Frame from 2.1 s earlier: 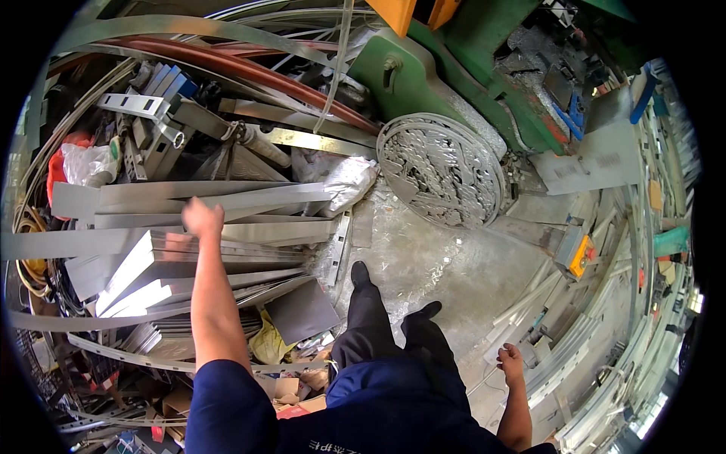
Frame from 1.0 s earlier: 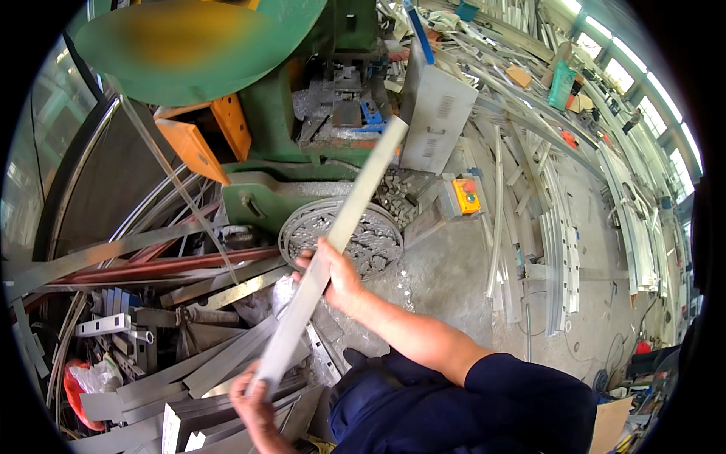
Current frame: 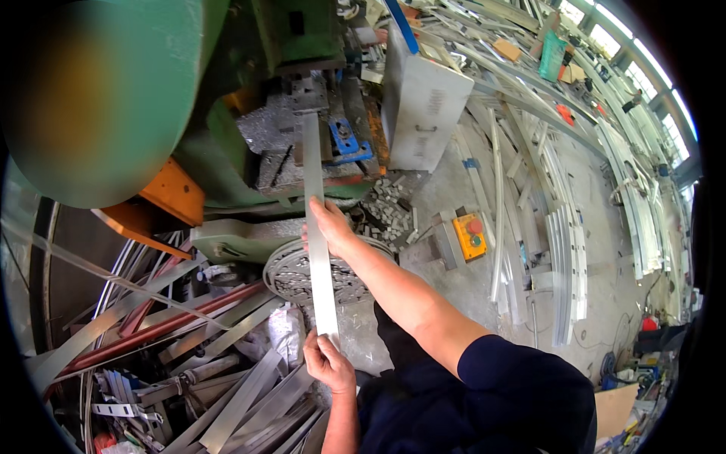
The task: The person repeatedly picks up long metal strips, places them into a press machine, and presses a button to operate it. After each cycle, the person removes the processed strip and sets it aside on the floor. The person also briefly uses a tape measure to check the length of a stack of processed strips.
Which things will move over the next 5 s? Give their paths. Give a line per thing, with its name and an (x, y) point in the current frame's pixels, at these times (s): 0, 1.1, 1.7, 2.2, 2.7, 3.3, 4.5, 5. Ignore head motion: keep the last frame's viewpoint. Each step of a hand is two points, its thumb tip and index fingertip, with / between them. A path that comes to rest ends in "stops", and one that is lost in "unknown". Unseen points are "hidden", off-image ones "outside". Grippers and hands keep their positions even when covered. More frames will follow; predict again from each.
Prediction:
long metal strip: (318, 227) (361, 191) (344, 203) (355, 152) stops
left hand: (321, 334)/(324, 333) (306, 266)/(306, 268) (309, 277)/(301, 272) (322, 402)/(314, 408) (311, 353)/(311, 360) (324, 381)/(320, 386) stops
right hand: (313, 196)/(313, 203) (469, 250)/(476, 243) (460, 252)/(475, 237) stops

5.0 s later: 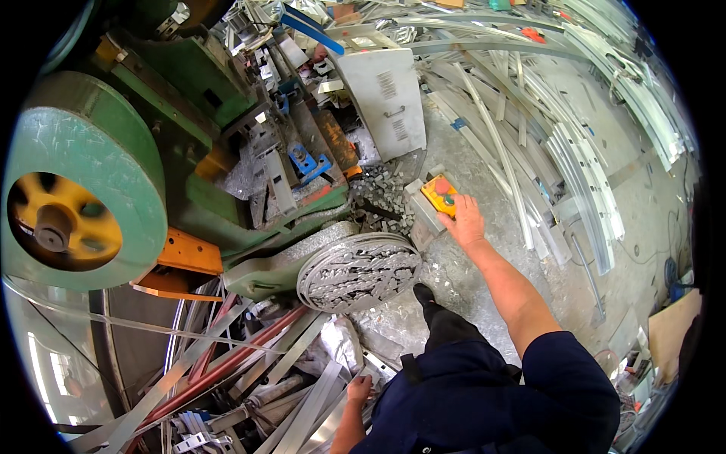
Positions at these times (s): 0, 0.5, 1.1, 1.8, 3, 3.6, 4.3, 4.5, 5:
long metal strip: (278, 179) (278, 179) (278, 179) (286, 207) (289, 268) (295, 257) (374, 409) (528, 327) (600, 175)
left hand: (371, 375)/(371, 380) (371, 374)/(372, 378) (368, 373)/(370, 378) (309, 244)/(290, 247) (353, 322)/(340, 322) (353, 326)/(341, 324) (391, 391)/(372, 390) (458, 360)/(427, 354) (438, 408)/(425, 410)
right hand: (443, 216)/(453, 200) (444, 215)/(454, 199) (445, 215)/(455, 199) (478, 343)/(481, 339) (300, 270)/(306, 268) (300, 277)/(307, 274) (343, 355)/(342, 346) (411, 313)/(438, 260) (592, 233)/(599, 219)

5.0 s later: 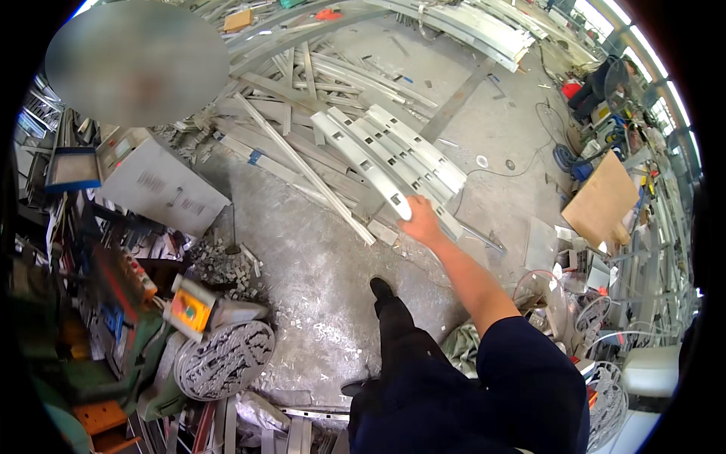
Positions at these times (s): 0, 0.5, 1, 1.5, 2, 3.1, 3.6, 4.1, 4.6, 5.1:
long metal strip: (363, 162) (366, 136) hidden hidden hidden hidden hidden hidden hidden hidden
long metal strip: hidden hidden hidden outside outside outside (136, 418) (130, 419) (118, 436) (111, 413)
left hand: (347, 443)/(340, 447) (363, 413)/(363, 418) (361, 408)/(365, 414) outside outside outside outside outside outside/(209, 448) (166, 417)/(169, 410)
right hand: (399, 223)/(404, 200) (396, 184)/(400, 165) (396, 215)/(392, 195) (354, 290)/(353, 279) (312, 360)/(311, 345) (164, 428)/(174, 422) (145, 391)/(156, 388) (151, 399)/(160, 390) (174, 417)/(176, 413) (138, 377)/(140, 371)

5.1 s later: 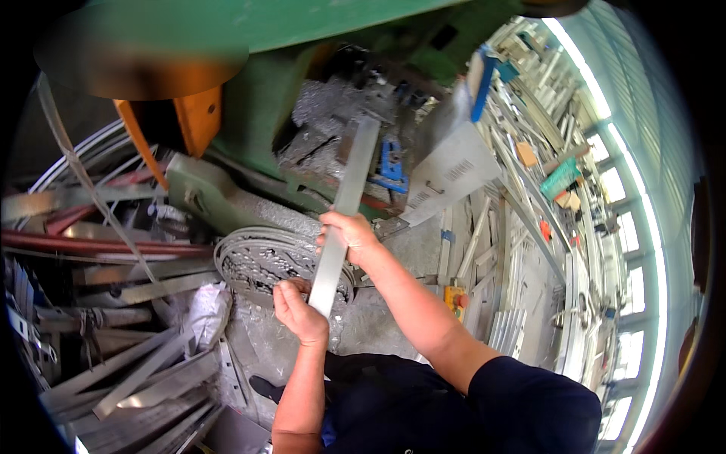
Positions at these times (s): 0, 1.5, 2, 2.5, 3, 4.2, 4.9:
long metal strip: (345, 216) (500, 209) stops
left hand: (284, 283)/(301, 289) (233, 405)/(224, 398) (249, 367)/(253, 376) (235, 401)/(229, 407) (251, 395)/(245, 400) stops
right hand: (324, 216)/(327, 215) (434, 320)/(451, 312) stops

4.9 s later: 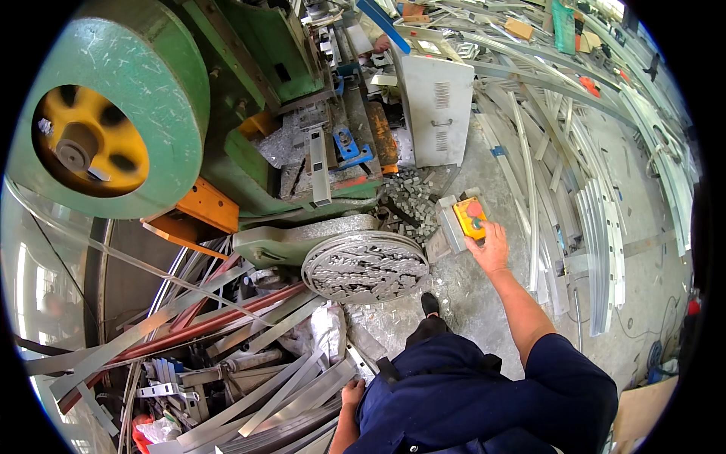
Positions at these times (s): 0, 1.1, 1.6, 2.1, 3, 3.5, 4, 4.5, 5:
long metal strip: (319, 166) (334, 167) (355, 143) (341, 142) (322, 227) (326, 220) (315, 179) (305, 236) (322, 186)
left hand: (363, 379)/(362, 384) (323, 213)/(296, 214) (339, 266)/(324, 266) (339, 274)/(323, 271) (353, 316)/(338, 312) (355, 323)/(344, 309) (351, 322)/(335, 309) (356, 316)/(340, 312) (359, 327)/(347, 310)
right hand: (469, 239)/(483, 224) (484, 366)/(490, 364) (463, 320)/(466, 316) (351, 242)/(356, 245) (314, 235)/(321, 232) (315, 240)/(325, 234) (311, 246)/(323, 235) (318, 244)/(326, 236) (320, 277)/(332, 256)

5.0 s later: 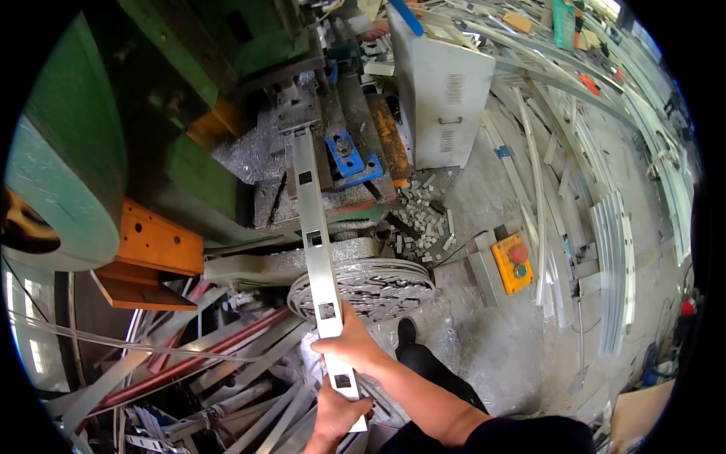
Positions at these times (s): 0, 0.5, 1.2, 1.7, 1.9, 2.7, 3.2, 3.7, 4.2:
long metal strip: (320, 267) (318, 262) (322, 268) (286, 425) (347, 399) (635, 219) (624, 227) (619, 231) hidden
left hand: (369, 399)/(352, 377) (374, 398)/(360, 376) (375, 395)/(361, 376) outside outside (449, 431)/(435, 426) (509, 387)/(495, 383) (509, 396)/(494, 393) (477, 426)/(459, 425)
right hand: (316, 341)/(329, 308) (311, 337)/(326, 307) (311, 336)/(326, 308) outside outside/(347, 450) (618, 289)/(617, 277) (618, 272)/(626, 269) (613, 275)/(623, 268) (606, 295)/(615, 282)

